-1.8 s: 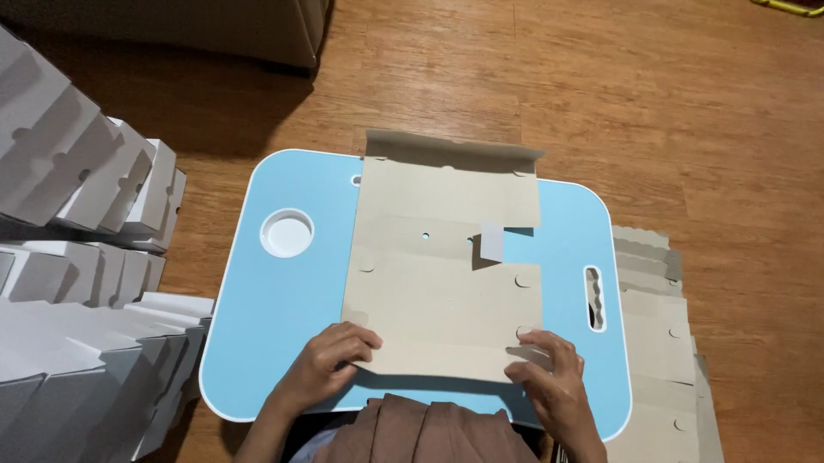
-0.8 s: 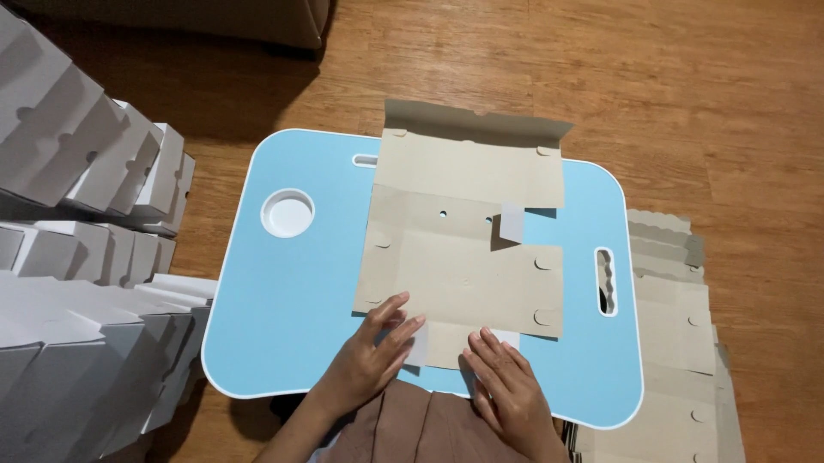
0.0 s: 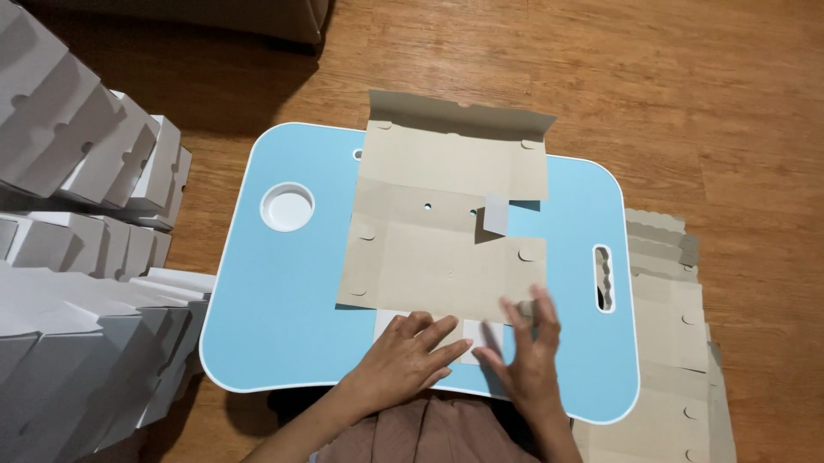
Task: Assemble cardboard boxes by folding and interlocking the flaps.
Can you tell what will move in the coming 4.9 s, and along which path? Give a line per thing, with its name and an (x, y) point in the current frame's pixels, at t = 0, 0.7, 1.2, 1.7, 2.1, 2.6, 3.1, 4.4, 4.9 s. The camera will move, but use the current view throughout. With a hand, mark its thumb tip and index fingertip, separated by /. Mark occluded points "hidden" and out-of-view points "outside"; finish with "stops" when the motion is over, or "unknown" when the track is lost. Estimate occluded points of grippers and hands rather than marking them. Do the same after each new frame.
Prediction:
left hand: (444, 367)/(465, 343) (445, 367)/(450, 349) (336, 277)/(321, 231) (375, 290)/(387, 248) (420, 307)/(422, 261) (463, 351)/(472, 300) (462, 367)/(472, 314) (420, 238)/(425, 237) (426, 248)/(438, 227)
right hand: (476, 345)/(505, 303) (460, 339)/(469, 297) (463, 335)/(464, 304) (465, 335)/(465, 305) (462, 335)/(463, 304) (492, 324)/(483, 304) (453, 265)/(466, 233) (473, 258)/(468, 235) (462, 249)/(451, 234)

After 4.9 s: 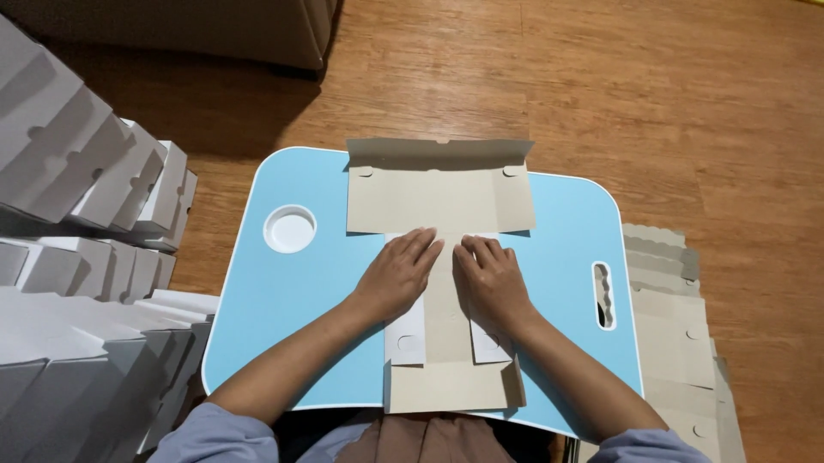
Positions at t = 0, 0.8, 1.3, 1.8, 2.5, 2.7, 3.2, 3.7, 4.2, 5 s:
beige and white foldable cardboard box: (445, 255) (459, 288) (442, 286) (445, 282) (443, 284) (442, 282) (441, 282) (444, 284) (445, 287) (441, 291)
left hand: (429, 266)/(441, 245) (429, 266)/(441, 250) (378, 218)/(370, 178) (422, 253)/(422, 235) (420, 256)/(423, 236) (407, 242)/(414, 220) (384, 185)/(362, 145) (433, 219)/(418, 181) (434, 222)/(418, 183) (389, 238)/(423, 206)
right hand: (464, 266)/(453, 252) (466, 221)/(470, 196) (436, 216)/(437, 189) (532, 181)/(535, 179) (477, 212)/(472, 207) (470, 211)/(467, 211) (471, 211)/(466, 210) (541, 177)/(558, 151) (455, 201)/(469, 173) (526, 249)/(482, 243)

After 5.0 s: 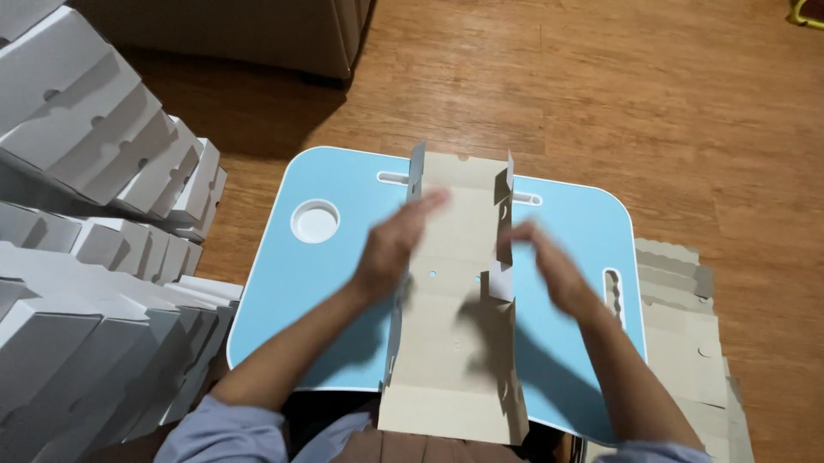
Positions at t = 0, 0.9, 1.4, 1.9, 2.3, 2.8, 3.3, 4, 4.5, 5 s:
beige and white foldable cardboard box: (456, 283) (456, 283) (454, 290) (450, 299) (449, 283) (450, 282) (454, 275) (455, 274) (451, 267) (449, 275)
left hand: (412, 226)/(443, 200) (385, 461)/(375, 398) (405, 446)/(418, 428) (402, 392)/(395, 400) (385, 365)/(382, 368) (371, 355)/(378, 341) (365, 350)/(373, 338) (379, 348)/(383, 337) (486, 412)/(486, 389) (499, 401)/(496, 397)
right hand: (540, 244)/(497, 240) outside/(603, 432) (477, 434)/(476, 422) (495, 420)/(498, 413) (511, 398)/(516, 400) (511, 298)/(507, 289) (534, 271)/(547, 296) (529, 361)/(526, 368) (526, 365)/(519, 378) (511, 378)/(505, 388)

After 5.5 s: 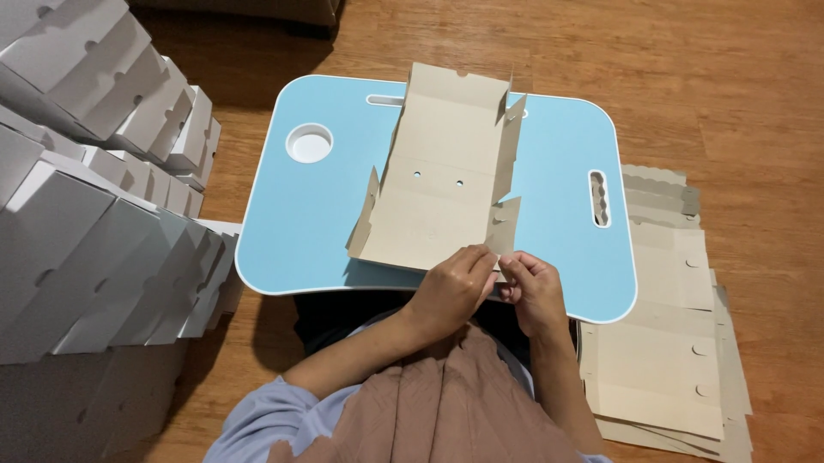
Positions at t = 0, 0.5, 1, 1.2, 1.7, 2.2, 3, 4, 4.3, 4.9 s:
beige and white foldable cardboard box: (442, 177) (442, 175) (442, 172) (443, 172) (444, 173) (462, 174) (465, 176) (476, 172) (476, 176) (478, 170)
left hand: (493, 272)/(492, 261) (486, 270)/(494, 258) (485, 266)/(495, 254) (488, 267)/(499, 255) (460, 260)/(472, 234) (434, 268)/(406, 215) (427, 262)/(404, 220) (444, 251)/(434, 215) (446, 251)/(442, 222) (451, 245)/(446, 216)
right hand: (504, 257)/(503, 270) (505, 254)/(503, 263) (503, 249)/(502, 255) (508, 252)/(507, 258) (495, 258)/(498, 255) (441, 282)/(455, 246) (425, 280)/(431, 259) (468, 265)/(465, 240) (467, 262)/(465, 239) (479, 253)/(480, 235)

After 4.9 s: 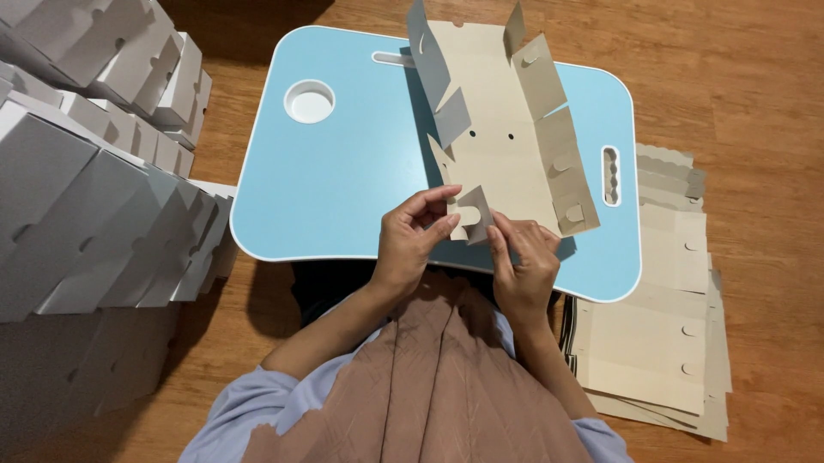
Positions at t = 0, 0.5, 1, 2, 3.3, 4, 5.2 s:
beige and white foldable cardboard box: (494, 138) (489, 142) (475, 146) (467, 140) (468, 150) (469, 149) (481, 150)
left hand: (460, 217)/(457, 186) (455, 219)/(450, 189) (423, 209)/(411, 181) (540, 119)/(536, 118) (531, 173)/(524, 161) (518, 175)/(523, 165) (426, 174)/(409, 129)
right hand: (489, 227)/(492, 208) (466, 232)/(467, 211) (426, 257)/(417, 237) (540, 169)/(536, 176) (532, 170)/(529, 176) (540, 160)/(535, 174) (546, 137)/(550, 125)

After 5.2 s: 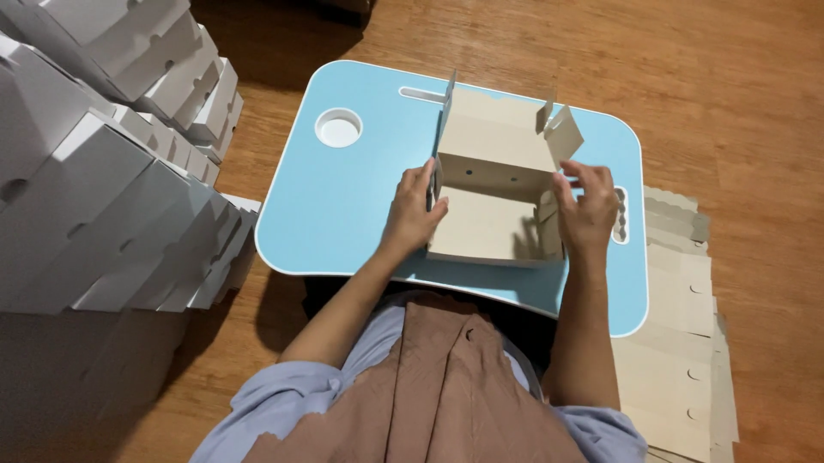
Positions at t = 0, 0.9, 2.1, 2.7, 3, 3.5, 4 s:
beige and white foldable cardboard box: (497, 181) (510, 190) stops
left hand: (444, 200)/(430, 158) (446, 209)/(440, 182) (464, 231)/(473, 210) (458, 219)/(463, 212) (457, 217)/(462, 211) (453, 219)/(459, 212) (448, 210)/(453, 190)
right hand: (560, 173)/(564, 163) (442, 182)/(447, 200) (482, 222)/(479, 205) (476, 226)/(475, 204) (476, 230)/(477, 204) (470, 229)/(471, 203) (466, 227)/(467, 197)

